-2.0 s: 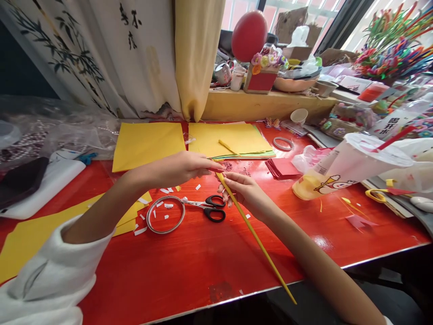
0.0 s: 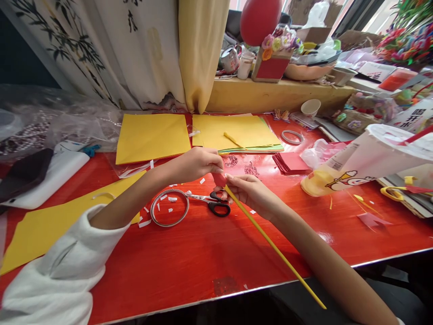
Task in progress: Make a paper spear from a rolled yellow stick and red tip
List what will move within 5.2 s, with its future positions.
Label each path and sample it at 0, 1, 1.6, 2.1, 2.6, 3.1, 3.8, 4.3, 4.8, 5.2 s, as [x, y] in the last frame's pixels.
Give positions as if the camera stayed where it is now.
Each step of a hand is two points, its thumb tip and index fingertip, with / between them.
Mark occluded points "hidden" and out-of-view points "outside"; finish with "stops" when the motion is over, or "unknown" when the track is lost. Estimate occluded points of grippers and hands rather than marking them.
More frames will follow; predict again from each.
yellow paper spear with red tip: [262, 232] [265, 222] [257, 212] [258, 217] [257, 215] [256, 214] [255, 214] [255, 216] [254, 210] [253, 210]
left hand: [220, 168]/[221, 174] [224, 164]/[222, 168] [218, 150]/[217, 158] [225, 162]/[225, 169] [223, 162]/[223, 167] [223, 164]/[223, 169] [223, 164]/[223, 170] [224, 167]/[225, 170] [217, 151]/[216, 157] [217, 155]/[218, 157]
right hand: [228, 176]/[218, 185] [228, 175]/[220, 182] [232, 170]/[226, 179] [235, 166]/[221, 178] [232, 169]/[222, 182] [231, 169]/[221, 184] [227, 174]/[221, 186] [224, 177]/[220, 188] [227, 176]/[221, 182] [229, 173]/[220, 181]

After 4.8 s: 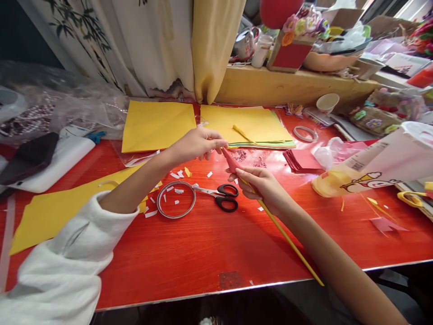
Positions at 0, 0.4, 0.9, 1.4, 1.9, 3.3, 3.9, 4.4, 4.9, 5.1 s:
left hand: [229, 143]/[226, 150] [228, 147]/[229, 150] [234, 146]/[234, 147] [234, 139]/[230, 143] [231, 143]/[227, 150] [232, 136]/[231, 143] [228, 143]/[229, 146] [227, 144]/[228, 145] [226, 146]/[231, 141] [227, 145]/[232, 142]
right hand: [238, 170]/[231, 176] [241, 167]/[230, 175] [247, 162]/[235, 166] [252, 155]/[238, 169] [250, 156]/[231, 169] [246, 162]/[232, 170] stops

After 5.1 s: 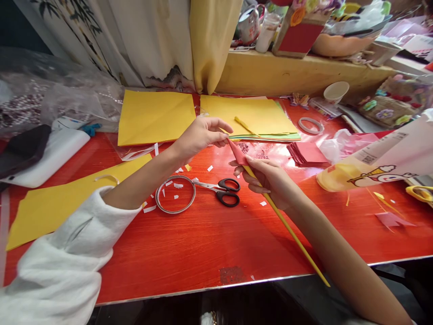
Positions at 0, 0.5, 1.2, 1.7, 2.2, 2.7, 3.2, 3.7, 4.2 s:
yellow paper spear with red tip: [271, 202] [270, 202] [272, 203] [271, 202] [273, 198] [264, 192] [268, 197] [275, 201] [273, 201]
left hand: [229, 137]/[234, 133] [236, 138]/[237, 136] [252, 143]/[242, 155] [258, 152]/[250, 159] [255, 150]/[248, 157] [250, 140]/[249, 149] [253, 133]/[243, 147] [243, 142]/[239, 140] [226, 117]/[224, 127]
right hand: [247, 157]/[235, 165] [247, 155]/[235, 167] [249, 154]/[243, 165] [253, 155]/[250, 167] [251, 156]/[244, 158] [251, 158]/[241, 162] [249, 159]/[244, 169] [246, 164]/[247, 176] [243, 166]/[245, 178]

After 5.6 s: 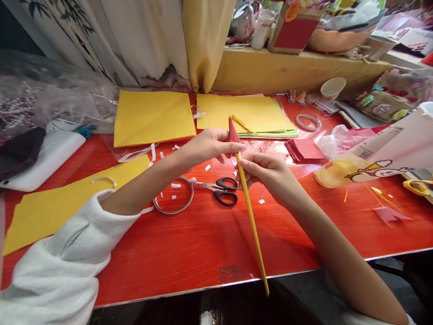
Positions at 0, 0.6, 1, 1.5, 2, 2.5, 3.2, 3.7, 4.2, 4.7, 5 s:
yellow paper spear with red tip: [246, 193] [245, 191] [244, 193] [243, 199] [254, 200] [244, 192] [238, 165] [239, 164] [239, 166] [234, 166] [243, 158]
left hand: [245, 145]/[241, 152] [248, 140]/[241, 146] [250, 142]/[244, 146] [244, 137]/[239, 149] [251, 145]/[240, 157] [243, 138]/[228, 149] [248, 189]/[241, 196] [247, 190]/[239, 200] [243, 186]/[239, 202] [243, 185]/[238, 198] [243, 189]/[238, 194]
right hand: [242, 162]/[240, 171] [238, 167]/[235, 178] [236, 168]/[234, 181] [236, 166]/[233, 178] [257, 148]/[244, 161] [234, 172]/[230, 185] [241, 169]/[230, 167] [236, 173]/[225, 172] [235, 174]/[232, 184] [233, 172]/[229, 181] [243, 161]/[231, 170]

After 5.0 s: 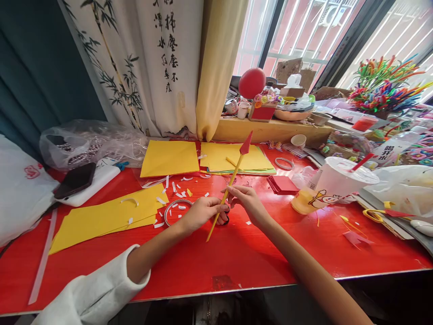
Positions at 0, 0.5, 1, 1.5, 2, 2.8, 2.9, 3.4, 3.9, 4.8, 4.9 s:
yellow paper spear with red tip: [230, 186] [230, 191] [229, 185] [233, 180] [232, 176] [229, 183] [228, 186] [226, 190] [224, 196] [228, 190] [226, 191]
left hand: [230, 206]/[228, 213] [231, 207]/[225, 220] [230, 208]/[225, 219] [234, 210]/[232, 223] [233, 210]/[229, 225] [233, 209]/[233, 221] [232, 208]/[230, 224] [232, 207]/[233, 219] [231, 207]/[227, 226] [230, 208]/[232, 219] [229, 208]/[229, 221]
right hand: [229, 188]/[223, 194] [234, 183]/[229, 190] [222, 197]/[226, 206] [224, 195]/[227, 204] [220, 202]/[228, 208] [222, 197]/[231, 205] [220, 200]/[228, 207] [223, 195]/[225, 201] [219, 202]/[223, 208] [223, 198]/[228, 205] [223, 200]/[226, 206]

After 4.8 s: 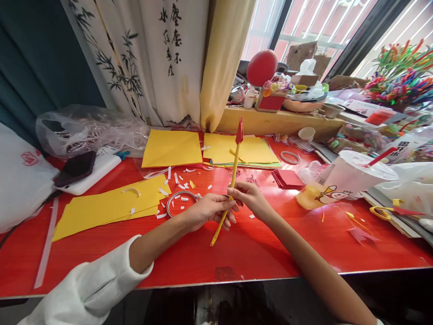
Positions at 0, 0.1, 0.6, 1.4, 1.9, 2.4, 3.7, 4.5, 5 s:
yellow paper spear with red tip: [233, 182] [231, 184] [244, 169] [246, 168] [245, 162] [269, 162] [228, 162] [217, 164] [216, 168]
left hand: [235, 201]/[237, 212] [234, 201]/[234, 214] [235, 203]/[237, 215] [232, 195]/[230, 209] [225, 200]/[231, 201] [216, 179]/[218, 171] [225, 186]/[225, 186] [224, 187]/[220, 190] [224, 187]/[220, 190]
right hand: [228, 191]/[232, 198] [228, 193]/[231, 199] [235, 188]/[236, 196] [239, 181]/[237, 182] [242, 176]/[237, 184] [240, 179]/[235, 185] [231, 185]/[223, 172] [225, 193]/[219, 201] [223, 193]/[221, 201]

